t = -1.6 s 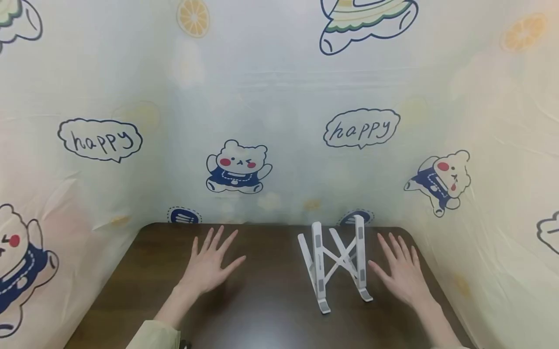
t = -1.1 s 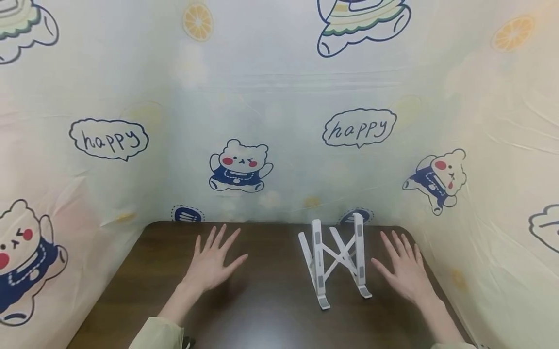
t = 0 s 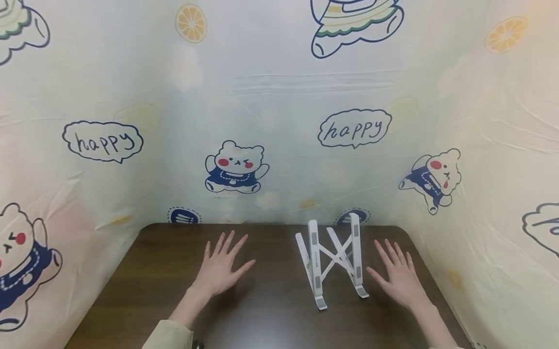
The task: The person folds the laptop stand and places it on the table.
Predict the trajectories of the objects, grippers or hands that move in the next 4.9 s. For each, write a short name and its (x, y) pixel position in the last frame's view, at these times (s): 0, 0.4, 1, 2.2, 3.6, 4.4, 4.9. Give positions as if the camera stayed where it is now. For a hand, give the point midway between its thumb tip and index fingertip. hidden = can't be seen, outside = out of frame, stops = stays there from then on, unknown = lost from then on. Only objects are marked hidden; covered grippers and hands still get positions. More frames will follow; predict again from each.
left hand: (241, 249) (254, 251) (288, 268) (309, 290) (307, 267) (308, 250) (306, 250)
right hand: (364, 255) (362, 257) (358, 260) (350, 279) (351, 261) (350, 250) (348, 250)

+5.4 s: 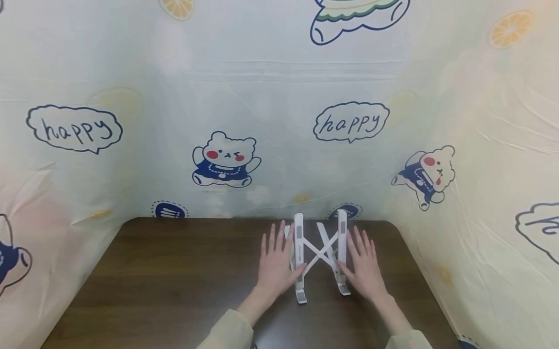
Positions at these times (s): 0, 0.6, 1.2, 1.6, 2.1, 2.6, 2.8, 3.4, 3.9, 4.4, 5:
white folding laptop stand: (319, 254) (318, 255) (312, 254) (306, 253) (305, 252) (303, 252) (300, 253) (294, 257) (294, 260) (291, 259) (289, 261)
right hand: (335, 248) (331, 249) (322, 251) (318, 250) (315, 248) (314, 248) (311, 249) (306, 253) (305, 256) (299, 257) (295, 257)

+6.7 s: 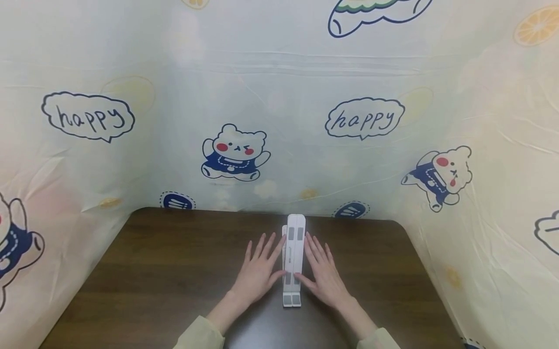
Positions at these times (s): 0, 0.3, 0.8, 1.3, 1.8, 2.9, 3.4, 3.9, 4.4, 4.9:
left hand: (278, 255) (278, 255) (278, 256) (278, 259) (280, 274) (280, 282) unknown
right hand: (291, 257) (291, 257) (291, 257) (298, 253) (299, 252) (296, 230) stops

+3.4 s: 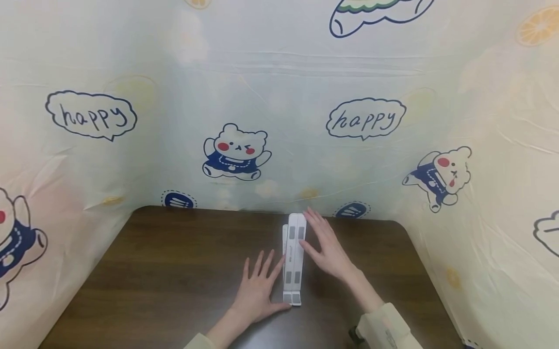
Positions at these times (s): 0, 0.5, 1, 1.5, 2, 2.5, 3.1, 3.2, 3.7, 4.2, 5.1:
right hand: (294, 227) (293, 225) (295, 226) (297, 226) (298, 227) (299, 227) (299, 228) (298, 228) (299, 228) (300, 227) (305, 229)

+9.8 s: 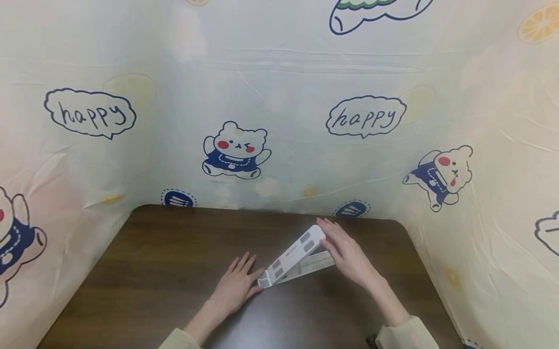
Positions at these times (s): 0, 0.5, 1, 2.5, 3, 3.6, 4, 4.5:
left hand: (256, 279) (254, 275) (252, 272) (260, 265) (266, 265) (264, 266) unknown
right hand: (311, 233) (312, 236) (312, 239) (325, 265) (323, 269) (323, 273) (323, 277) (324, 283)

